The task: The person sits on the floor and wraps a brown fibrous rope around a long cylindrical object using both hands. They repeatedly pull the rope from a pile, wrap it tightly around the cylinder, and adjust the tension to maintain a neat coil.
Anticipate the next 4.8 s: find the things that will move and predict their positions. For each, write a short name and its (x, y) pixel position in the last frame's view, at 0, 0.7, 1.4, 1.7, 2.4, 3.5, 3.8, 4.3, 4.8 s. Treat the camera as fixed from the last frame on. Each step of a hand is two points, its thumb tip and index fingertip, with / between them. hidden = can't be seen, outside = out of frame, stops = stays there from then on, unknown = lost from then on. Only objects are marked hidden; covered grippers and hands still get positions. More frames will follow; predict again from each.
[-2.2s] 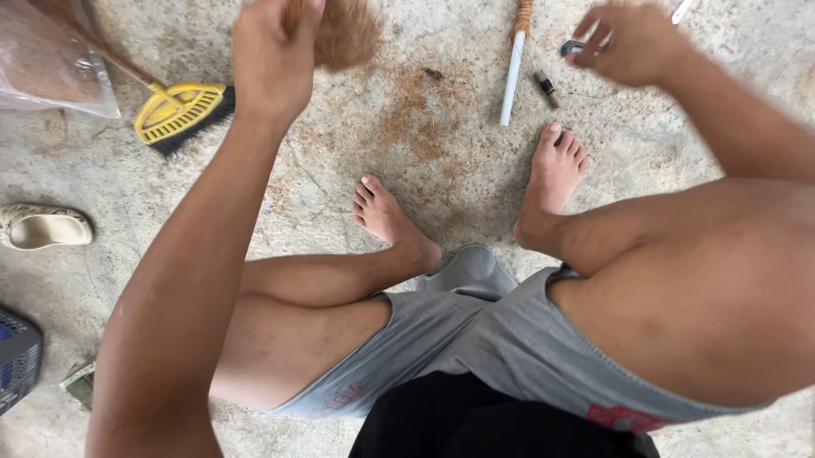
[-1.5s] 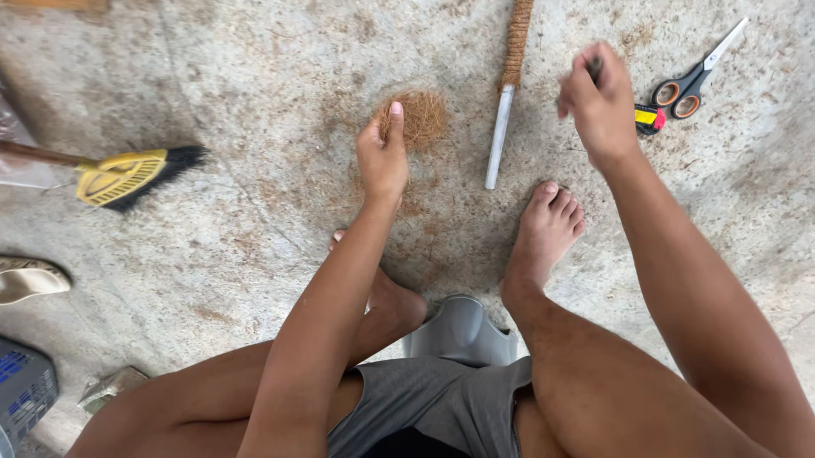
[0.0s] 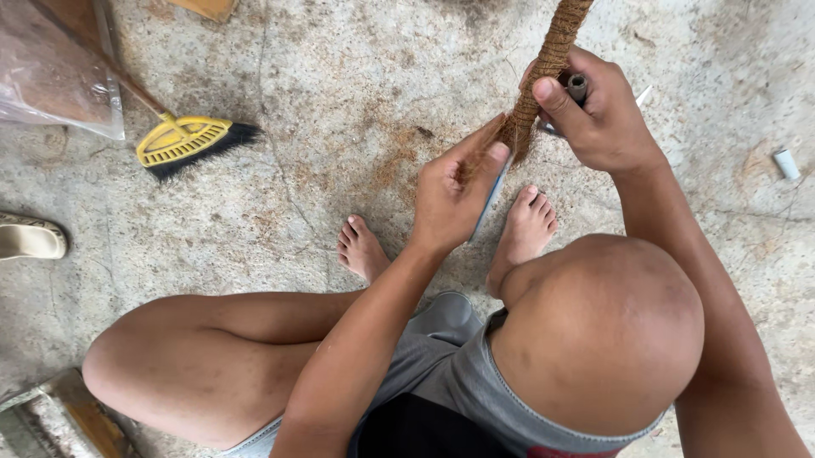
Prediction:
coir-wrapped pipe pole: (550, 61) (538, 16) (571, 28) (535, 33) (510, 32) (499, 9) outside outside (582, 114)
clump of brown coconut fiber: (509, 137) (496, 134) (484, 130) (473, 138) (457, 134) (440, 118) hidden hidden hidden
small dark thread spool: (576, 89) (492, 169) (531, 138) (473, 142) (432, 144) (511, 78) (516, 67) (518, 123) (365, 107)
left hand: (492, 150)/(495, 126) (477, 102)/(508, 106) (541, 146)/(507, 140) (502, 166)/(499, 110) (412, 111)/(461, 108) (480, 113)/(473, 123) (466, 79)/(448, 110) (441, 48)/(431, 67) (466, 119)/(438, 126)
right hand: (536, 89)/(537, 94) (509, 76)/(510, 57) (543, 97)/(588, 78) (497, 73)/(509, 77) (467, 92)/(474, 86) (526, 20)/(554, 66) outside/(560, 52) (539, 20)/(576, 74) (458, 38)/(543, 14)

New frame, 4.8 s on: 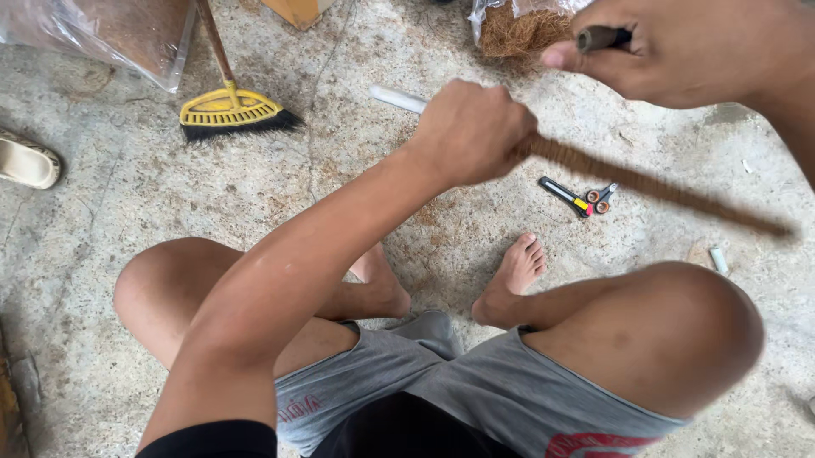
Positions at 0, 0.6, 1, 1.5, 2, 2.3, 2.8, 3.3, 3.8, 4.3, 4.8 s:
coir-wrapped pipe pole: (599, 169) (493, 93) (493, 126) (481, 124) (480, 116) (491, 119) (492, 110) (510, 121) (531, 165) (528, 164) (542, 151)
small dark thread spool: (604, 38) (522, 144) (505, 177) (525, 173) (529, 166) (541, 160) (572, 154) (585, 157) (573, 148) (561, 153) (556, 159)
left hand: (518, 146)/(494, 146) (478, 139)/(475, 151) (470, 174)/(457, 196) (486, 169)/(475, 185) (471, 144)/(462, 161) (473, 145)/(469, 145) (499, 130)/(487, 153) (516, 158)/(495, 168) (490, 177)/(494, 185) (474, 169)/(485, 193) (496, 175)/(509, 185)
right hand: (553, 74)/(610, 77) (496, 138)/(506, 172) (486, 171)/(491, 196) (506, 157)/(513, 188) (507, 149)/(511, 185) (521, 146)/(520, 180) (554, 139)/(553, 170) (554, 138)/(549, 150) (542, 132)/(534, 157) (528, 141)/(525, 161) (524, 148)/(520, 164)

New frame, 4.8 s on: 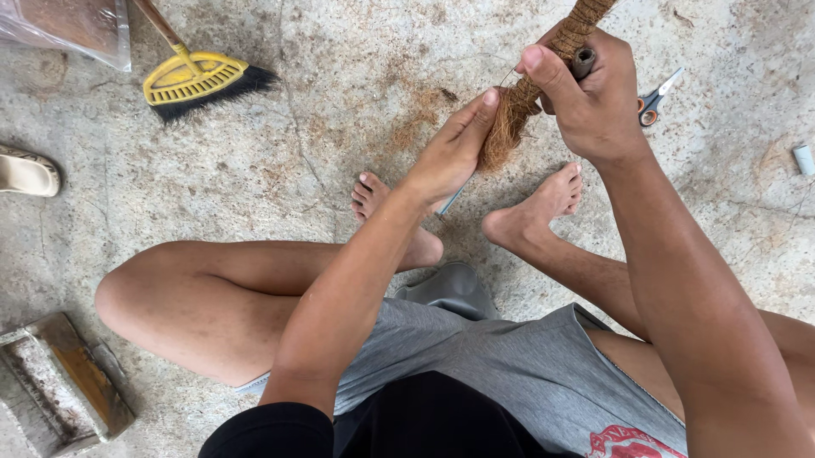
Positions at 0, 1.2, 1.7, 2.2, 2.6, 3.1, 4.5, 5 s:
coir-wrapped pipe pole: (560, 48) (496, 37) (499, 36) (624, 183) (578, 83) (542, 41) (603, 218) (492, 92)
clump of brown coconut fiber: (504, 130) (473, 67) hidden hidden hidden hidden hidden hidden
small dark thread spool: (581, 62) (622, 57) (570, 121) (579, 40) (618, 103) (590, 148) hidden (547, 140)
left hand: (494, 99)/(519, 101) (492, 66)/(489, 77) (506, 59)/(493, 78) (563, 211)/(513, 218) (519, 136)/(502, 152) (503, 99)/(484, 103) (513, 192)/(509, 187) (474, 134)/(471, 145)
right hand: (528, 56)/(528, 74) (602, 23)/(584, 74) (551, 96)/(550, 135) (546, 32)/(574, 26) (570, 72)/(593, 107) (552, 132)/(589, 170) (542, 60)/(583, 69) (517, 134)/(546, 167)

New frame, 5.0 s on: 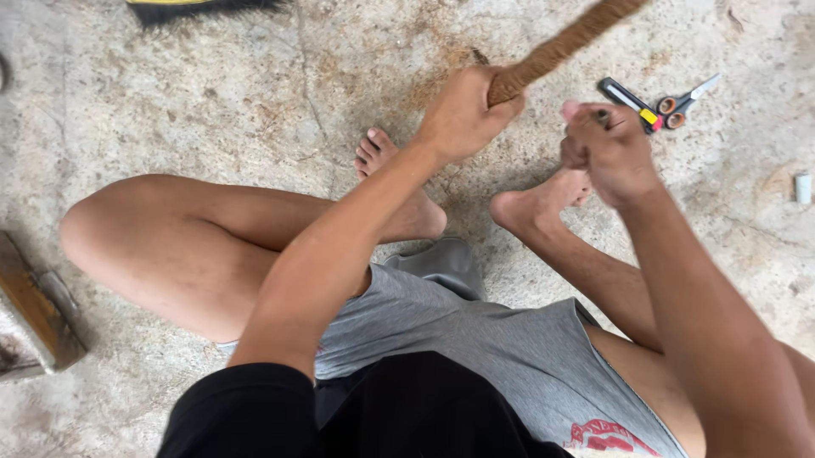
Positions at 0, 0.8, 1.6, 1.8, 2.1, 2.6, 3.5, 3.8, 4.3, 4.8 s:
coir-wrapped pipe pole: (550, 55) (442, 57) (620, 102) (604, 188) (614, 260) (506, 68) (478, 68) (564, 75) (601, 242) (504, 65)
small dark thread spool: (601, 118) (554, 107) (487, 159) (569, 67) (631, 70) (574, 131) (559, 155) (484, 178) (601, 74) (550, 120)
left hand: (520, 101)/(512, 113) (452, 82)/(445, 108) (497, 124)/(485, 124) (511, 172)/(495, 169) (516, 213)/(514, 199) (497, 107)/(480, 125) (471, 100)/(463, 120) (503, 99)/(497, 110) (516, 208)/(510, 197) (490, 107)/(485, 111)
right hand: (570, 107)/(593, 149) (530, 91)/(531, 127) (518, 153)/(522, 150) (554, 79)/(587, 90) (583, 89)/(634, 114) (540, 121)/(562, 156) (533, 135)/(550, 173) (491, 165)/(501, 164) (558, 96)/(603, 111) (526, 110)/(543, 138)

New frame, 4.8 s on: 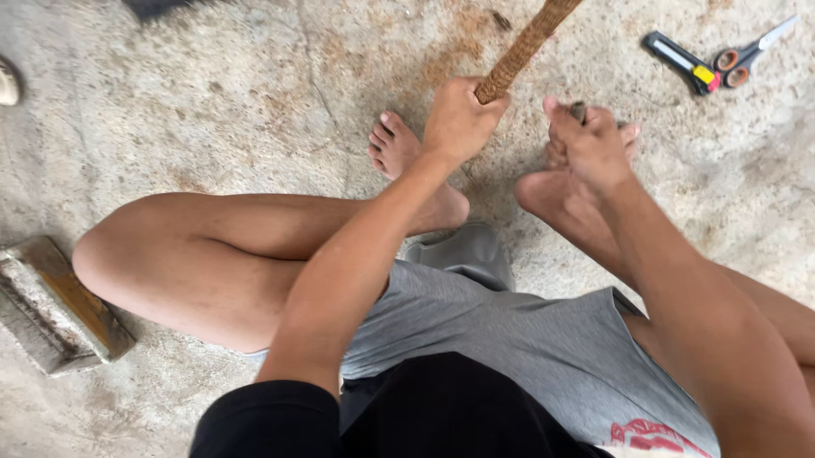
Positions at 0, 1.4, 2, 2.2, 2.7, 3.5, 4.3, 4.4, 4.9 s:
coir-wrapped pipe pole: (522, 50) (507, 45) (590, 35) (594, 41) (606, 54) (663, 224) (655, 253) (652, 236) (515, 52)
small dark thread spool: (577, 113) (542, 117) (598, 77) (595, 89) (600, 96) (618, 80) (648, 44) (638, 50) (563, 109)
left hand: (507, 100)/(501, 103) (493, 92)/(487, 100) (550, 120)/(521, 76) (505, 86)/(514, 51) (548, 138)/(557, 87) (564, 201)/(546, 187) (544, 213)/(547, 178) (553, 209)/(542, 191) (492, 104)/(477, 118)
right hand: (549, 102)/(569, 135) (512, 94)/(513, 86) (548, 71)/(540, 67) (549, 79)/(551, 87) (544, 105)/(540, 94) (555, 120)/(630, 129) (575, 77)/(646, 99) (579, 76)/(642, 103) (529, 99)/(553, 135)

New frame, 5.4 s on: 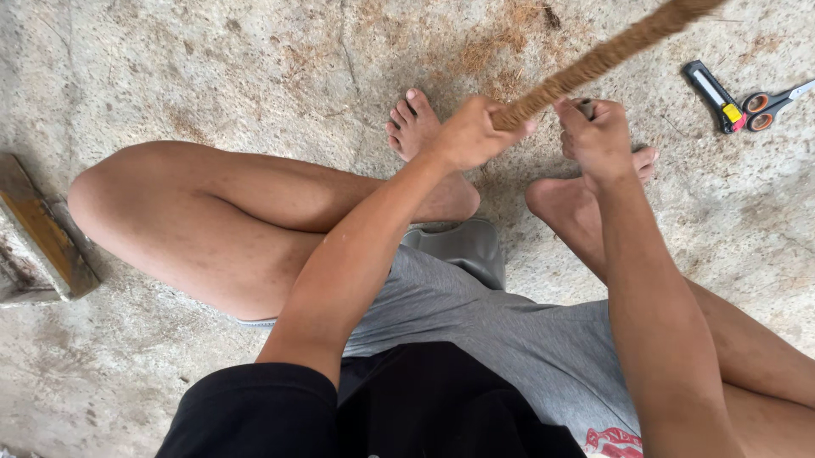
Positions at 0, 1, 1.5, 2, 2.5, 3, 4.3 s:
coir-wrapped pipe pole: (579, 74) (505, 48) (748, 181) (625, 297) (545, 78) (521, 71) (668, 264)
small dark thread spool: (585, 109) (573, 171) (567, 149) (632, 127) (579, 165) (596, 161) (653, 140)
left hand: (533, 133)/(503, 147) (488, 101)/(479, 125) (555, 161)/(557, 144) (522, 230)/(529, 223) (517, 131)/(505, 138) (511, 117)/(496, 142) (572, 241)/(573, 222)
right hand: (556, 103)/(569, 131) (544, 156)/(557, 191) (565, 148)/(594, 149) (586, 132)/(638, 165) (557, 153)/(552, 178) (574, 144)/(574, 173) (602, 143)/(646, 184)

